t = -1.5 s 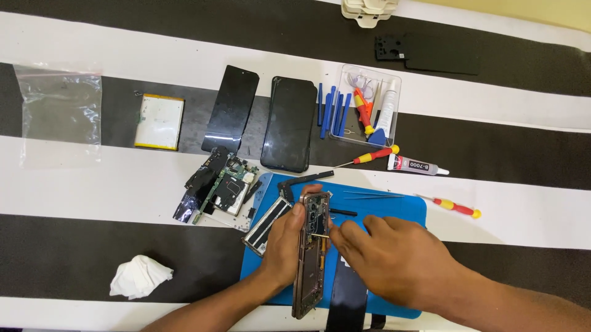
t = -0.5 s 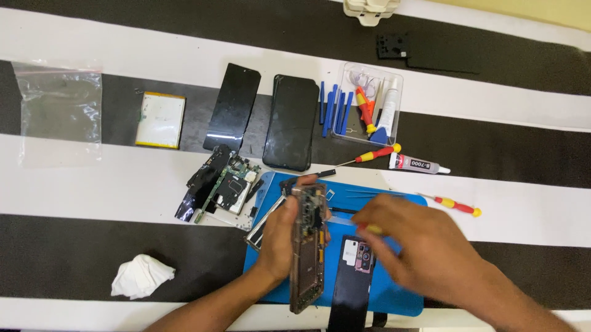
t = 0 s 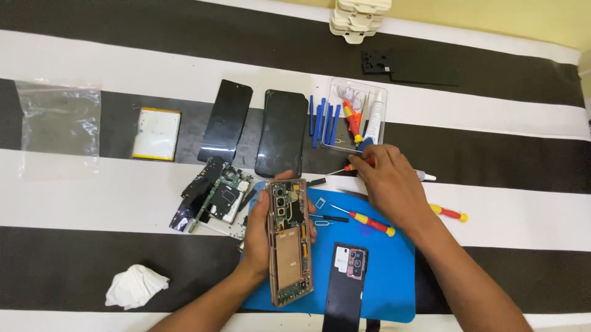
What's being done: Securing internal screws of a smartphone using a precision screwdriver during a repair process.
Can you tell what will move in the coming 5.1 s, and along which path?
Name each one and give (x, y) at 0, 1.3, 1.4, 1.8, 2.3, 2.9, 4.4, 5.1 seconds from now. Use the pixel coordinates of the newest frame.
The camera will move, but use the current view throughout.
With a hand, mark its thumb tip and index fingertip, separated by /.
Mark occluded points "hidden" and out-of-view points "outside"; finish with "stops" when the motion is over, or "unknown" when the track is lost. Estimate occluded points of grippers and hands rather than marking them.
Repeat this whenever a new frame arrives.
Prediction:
opened bronze smartphone: (290, 242) (291, 245) (290, 245) (291, 245) (291, 245) (292, 247) (297, 264) (299, 265)
red and yellow screwdriver: (349, 168) (330, 236) (329, 237) (332, 237) (336, 241) (335, 241) (361, 265) (356, 199)
left hand: (263, 192)/(293, 175) (277, 200)/(307, 184) (278, 200)/(307, 185) (279, 200)/(308, 185) (280, 202)/(306, 185) (284, 208)/(309, 197) (283, 208)/(324, 202) (281, 215)/(325, 213)
right hand: (360, 183)/(353, 158) (333, 242)/(321, 228) (332, 243)/(321, 230) (334, 246)/(322, 233) (335, 255)/(324, 232) (337, 243)/(321, 242) (360, 275)/(344, 248) (355, 209)/(357, 192)

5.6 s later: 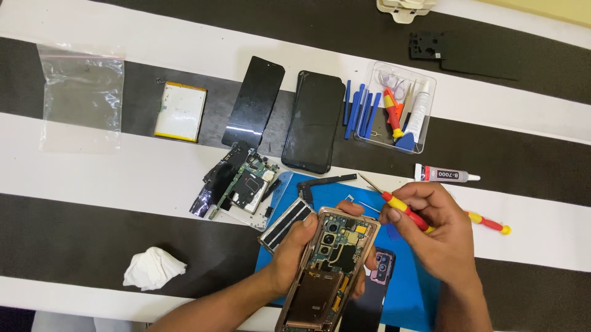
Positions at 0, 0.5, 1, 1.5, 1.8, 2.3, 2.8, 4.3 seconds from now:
opened bronze smartphone: (329, 271) (321, 265) (320, 265) (319, 261) (288, 224) (293, 226) (309, 233) (325, 255)
red and yellow screwdriver: (401, 206) (403, 208) (402, 206) (403, 206) (410, 182) (388, 163) stops
red and yellow screwdriver: (482, 220) (482, 220) (482, 220) (482, 220) (482, 220) (482, 220) (479, 217) (380, 255)
left hand: (314, 214)/(360, 216) (305, 209)/(353, 206) (303, 206)/(351, 205) (299, 201)/(347, 198) (251, 173)/(290, 150) (253, 171)/(291, 149) (275, 180)/(312, 161) (320, 203)/(348, 190)
right hand: (394, 214)/(396, 195) (395, 213)/(397, 193) (398, 213)/(396, 192) (400, 213)/(399, 191) (409, 196)/(403, 172) (493, 197)/(490, 188) (475, 228)/(472, 212) (368, 262)/(368, 242)

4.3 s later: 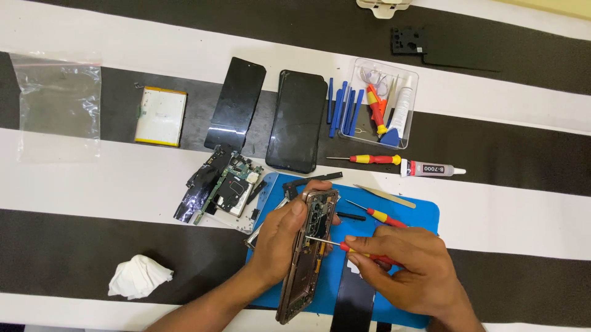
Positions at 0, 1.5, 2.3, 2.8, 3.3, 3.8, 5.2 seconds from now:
opened bronze smartphone: (307, 255) (304, 252) (307, 254) (309, 261) (312, 265) (310, 267) (321, 264)
red and yellow screwdriver: (362, 253) (332, 247) (334, 249) (366, 266) (368, 274) (384, 259) (417, 260)
left hand: (300, 203)/(330, 188) (308, 212)/(323, 191) (307, 212)/(330, 198) (301, 207)/(332, 196) (304, 209)/(335, 199) (300, 209)/(340, 202) (306, 213)/(351, 202)
right hand: (351, 260)/(349, 239) (347, 268)/(334, 249) (354, 281)/(332, 247) (352, 275)/(324, 253) (360, 287)/(332, 265) (375, 271)/(360, 236) (429, 255)/(430, 250)

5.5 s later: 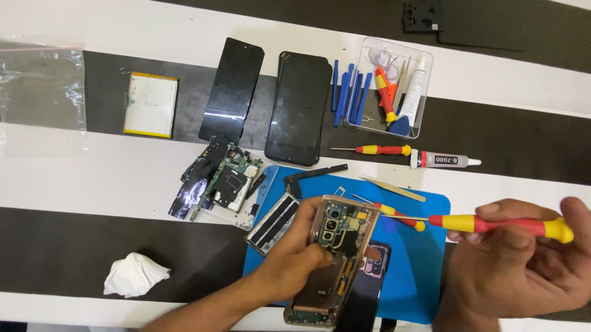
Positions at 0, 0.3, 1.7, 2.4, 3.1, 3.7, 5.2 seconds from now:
opened bronze smartphone: (332, 261) (329, 254) (332, 261) (331, 262) (330, 260) (330, 260) (305, 227)
red and yellow screwdriver: (485, 225) (477, 221) (396, 264) (390, 258) (401, 253) (387, 258) (400, 175)
left hand: (329, 256)/(338, 207) (332, 242)/(332, 213) (337, 250)/(337, 217) (338, 245)/(336, 218) (334, 245)/(332, 208) (335, 247)/(330, 221) (308, 208)/(307, 166)
right hand: (523, 230)/(567, 198) (505, 222)/(545, 200) (426, 269)/(396, 259) (414, 266)/(409, 251) (427, 252)/(437, 234) (395, 269)/(402, 255) (417, 185)/(422, 170)

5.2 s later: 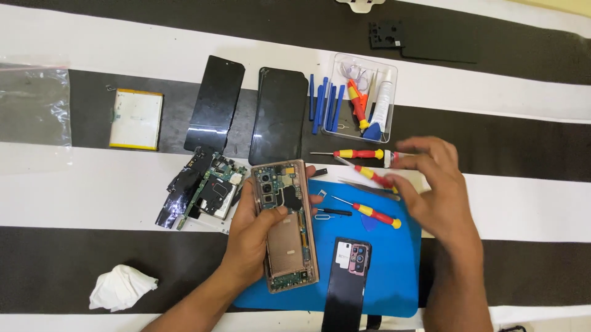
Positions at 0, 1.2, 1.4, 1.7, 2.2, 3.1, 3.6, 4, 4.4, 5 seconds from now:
opened bronze smartphone: (285, 225) (307, 237) (306, 237) (305, 238) (305, 238) (303, 238) stops
red and yellow screwdriver: (371, 213) (354, 236) (357, 237) (356, 237) (354, 236) (342, 239) (342, 237) (329, 234) (312, 237) (328, 238)
left hand: (287, 207)/(285, 170) (316, 227)/(313, 183) (314, 225)/(310, 182) (312, 226)/(309, 182) (311, 226)/(307, 182) (308, 226)/(302, 181) (303, 227)/(295, 181) (304, 227)/(295, 183) stops
right hand: (387, 183)/(390, 169) (346, 250)/(351, 234) (350, 249)/(355, 236) (349, 248)/(353, 233) (347, 247)/(351, 233) (331, 242)/(318, 249) (333, 257)/(321, 229) (324, 233)/(319, 243) (330, 259)/(320, 248) (325, 247)/(333, 251)

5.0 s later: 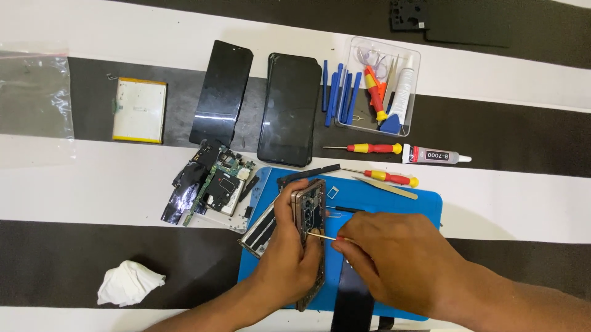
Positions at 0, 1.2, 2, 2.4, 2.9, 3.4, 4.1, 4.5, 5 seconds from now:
red and yellow screwdriver: (341, 240) (334, 237) (329, 229) (353, 210) (339, 220) (350, 225) stops
left hand: (318, 231)/(307, 183) (318, 229)/(305, 183) (317, 227)/(308, 179) (326, 222)/(313, 174) (321, 219)/(308, 173) (325, 221)/(307, 173) stops
right hand: (337, 249)/(345, 253) (346, 259)/(340, 240) (344, 249)/(334, 233) (337, 225)/(346, 196) (333, 234)/(355, 186) (345, 234)/(390, 212) (346, 232)/(389, 214) (347, 231)/(394, 208) (346, 231)/(394, 213)

